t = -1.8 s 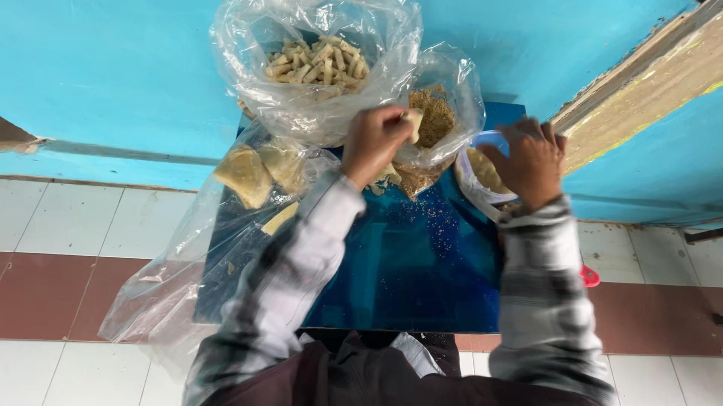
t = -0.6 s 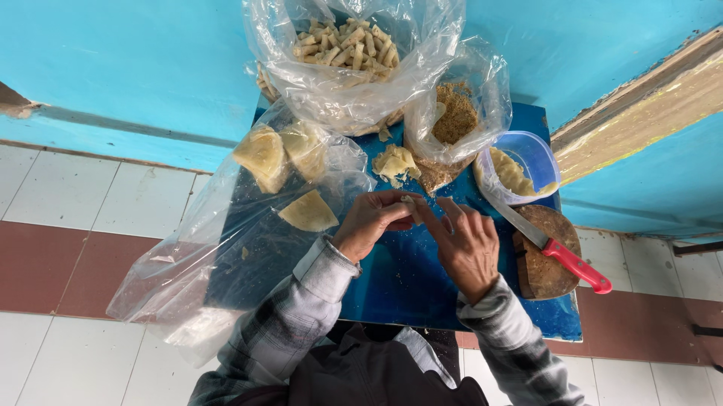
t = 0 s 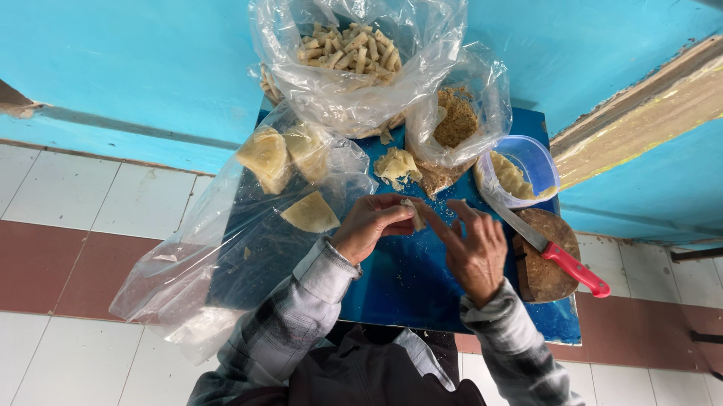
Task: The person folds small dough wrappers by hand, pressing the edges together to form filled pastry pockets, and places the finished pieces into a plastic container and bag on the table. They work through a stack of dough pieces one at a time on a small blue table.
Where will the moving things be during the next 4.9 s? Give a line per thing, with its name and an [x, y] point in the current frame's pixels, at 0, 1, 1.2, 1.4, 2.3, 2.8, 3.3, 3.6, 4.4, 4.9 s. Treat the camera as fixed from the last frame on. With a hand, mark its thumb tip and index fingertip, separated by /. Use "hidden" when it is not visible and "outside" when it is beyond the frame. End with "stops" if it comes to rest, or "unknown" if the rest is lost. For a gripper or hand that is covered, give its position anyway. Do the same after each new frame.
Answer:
small rolled pastry: [413, 213] [405, 198] [406, 149] [395, 47] hidden hidden hidden hidden hidden hidden
stack of dough wrappers: [310, 212] [310, 212] [310, 212] [310, 212] [305, 222] [366, 220] [415, 252] [412, 238] [393, 235] [392, 235]
left hand: [407, 207]/[419, 204] [402, 193]/[404, 190] [415, 156]/[409, 133] [420, 28]/[400, 3] [280, 221]/[283, 208] [336, 254]/[339, 244] [409, 255]/[400, 242] [413, 279]/[416, 266] [376, 256]/[380, 249] [369, 252]/[373, 242]
right hand: [456, 222]/[425, 206] [469, 235]/[465, 215] [477, 237]/[476, 218] [481, 237]/[480, 219] [307, 232]/[302, 221] [385, 213]/[376, 210] [430, 245]/[417, 235] [437, 235]/[423, 231] [399, 252]/[397, 240] [401, 251]/[396, 239]

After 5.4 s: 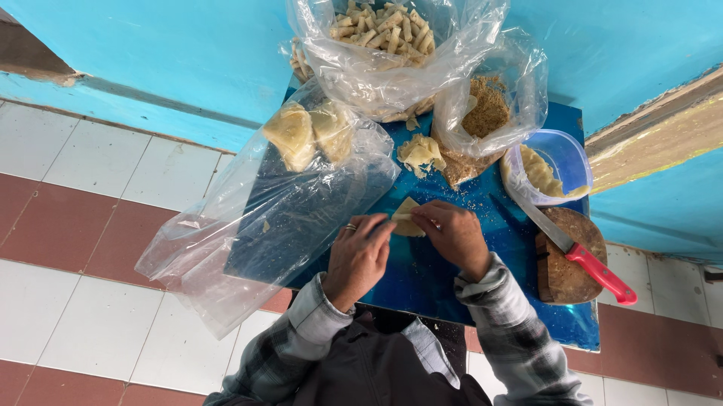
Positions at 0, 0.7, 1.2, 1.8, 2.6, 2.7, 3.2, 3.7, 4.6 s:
thin dough wrapper: hidden hidden hidden [471, 194] [437, 270] [443, 276] [426, 267] stops
thin dough wrapper: hidden hidden hidden hidden hidden hidden [452, 282] [432, 276] [425, 272]
left hand: [386, 241]/[392, 224] [400, 250]/[408, 223] [413, 221]/[399, 216] [404, 212]/[399, 200] [435, 253]/[432, 248] [444, 269]/[441, 261] [424, 249]/[423, 247] [395, 245]/[397, 244] [398, 257]/[399, 253]
right hand: [414, 220]/[413, 213] [425, 207]/[421, 206] [429, 212]/[424, 208] [481, 194]/[476, 192] [441, 291]/[459, 267] [438, 290]/[452, 268] [467, 273]/[456, 278] [441, 300]/[435, 275] [421, 292]/[429, 273]

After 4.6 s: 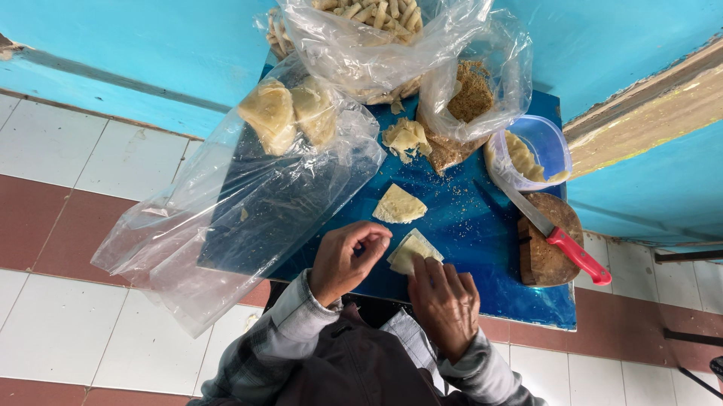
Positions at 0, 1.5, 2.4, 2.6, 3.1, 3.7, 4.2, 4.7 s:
stack of dough wrappers: [399, 205] [405, 273] [377, 300] [360, 287] [361, 287] [359, 286] [384, 289] [396, 309]
thin dough wrapper: [415, 255] hidden [419, 275] [419, 275] hidden hidden hidden hidden
thin dough wrapper: hidden hidden [458, 295] [452, 267] [417, 280] [415, 278] [419, 285] [419, 285]
left hand: [388, 240]/[388, 236] [397, 275]/[397, 268] [368, 294]/[371, 294] [351, 283]/[356, 284] [351, 282]/[356, 283] [350, 281]/[355, 281] [366, 289]/[375, 293] [388, 315]/[393, 304]
right hand: [410, 276]/[418, 256] [417, 277]/[412, 269] [474, 295]/[474, 290] [451, 276]/[456, 270] [426, 300]/[420, 296] [417, 297]/[413, 288] [430, 304]/[425, 286] [400, 321]/[407, 312]

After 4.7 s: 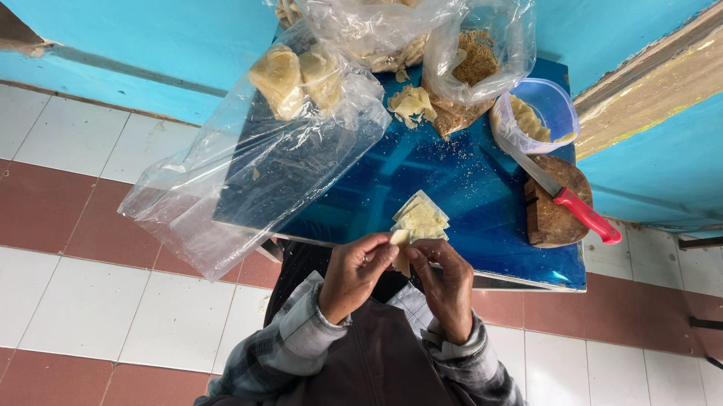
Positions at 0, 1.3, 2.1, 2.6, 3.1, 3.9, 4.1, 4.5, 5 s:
stack of dough wrappers: [401, 249] [397, 255] [382, 227] [395, 248] [402, 244] [365, 238] [355, 233] [390, 246] [420, 234]
thin dough wrapper: hidden hidden hidden hidden hidden [418, 210] [339, 137] [323, 145] [323, 145]
left hand: [393, 248]/[398, 240] [381, 246]/[387, 244] [377, 236]/[372, 231] [391, 245]/[382, 226] [396, 252]/[393, 247] [360, 231]/[358, 213] [355, 231]/[346, 207] [384, 256]/[382, 232] [410, 246]/[412, 227]
right hand: [404, 253]/[410, 243] [453, 251]/[447, 244] [388, 251]/[393, 233] [415, 248]/[410, 247] [400, 269]/[415, 251] [424, 200]/[420, 195] [355, 170]/[351, 141] [410, 252]/[409, 242] [435, 234]/[438, 228]

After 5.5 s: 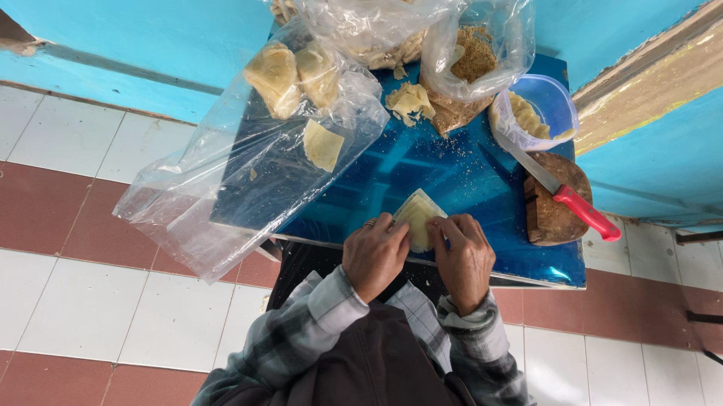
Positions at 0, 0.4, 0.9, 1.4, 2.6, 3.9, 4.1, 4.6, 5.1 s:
thin dough wrapper: [322, 145] [324, 139] [410, 247] [407, 239] [415, 244] [405, 282] [409, 272] [417, 236] [419, 236]
left hand: [412, 233]/[406, 225] [328, 158]/[324, 156] [394, 252]/[399, 232] [404, 264]/[407, 250] [405, 264]/[403, 256] [408, 276]/[406, 270] [403, 266]/[402, 255] [408, 234]/[403, 227] [408, 221]/[394, 205]
right hand: [432, 226]/[436, 221] [425, 225]/[428, 216] [420, 240]/[420, 218] [414, 263]/[418, 249] [439, 253]/[447, 238] [424, 281]/[424, 269] [423, 267]/[427, 262] [428, 228]/[434, 224] [421, 213]/[437, 186]

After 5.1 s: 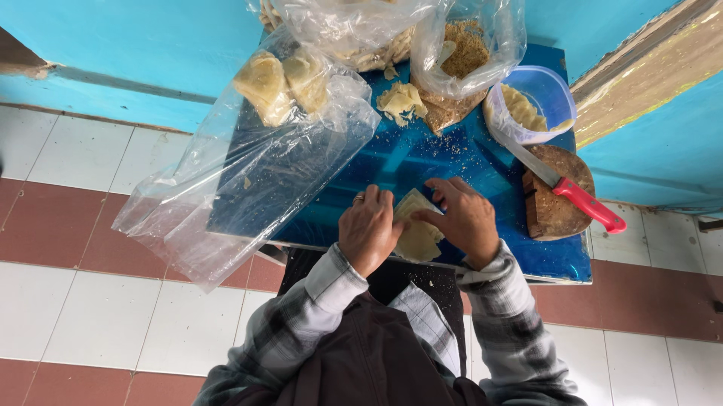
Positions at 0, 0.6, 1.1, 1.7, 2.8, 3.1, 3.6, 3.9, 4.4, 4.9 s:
stack of dough wrappers: [418, 228] [416, 222] [410, 184] stops
thin dough wrapper: [418, 238] [415, 231] [408, 192] stops
left hand: [403, 224]/[387, 209] [403, 215]/[397, 197] [388, 186]/[394, 165] [392, 188]/[392, 180] [392, 187]/[390, 177] [392, 184]/[389, 178] [389, 181]/[386, 173] [390, 183]/[387, 176] [393, 184]/[391, 176] [390, 174]/[389, 165]
right hand: [415, 215]/[431, 186] [414, 212]/[416, 172] [495, 134]/[516, 114] [497, 121]/[512, 116] [432, 166]/[398, 148] [440, 142]/[403, 125] [494, 92]/[509, 58] [493, 133]/[510, 101] [496, 47]/[496, 20] [447, 31]/[451, 34]

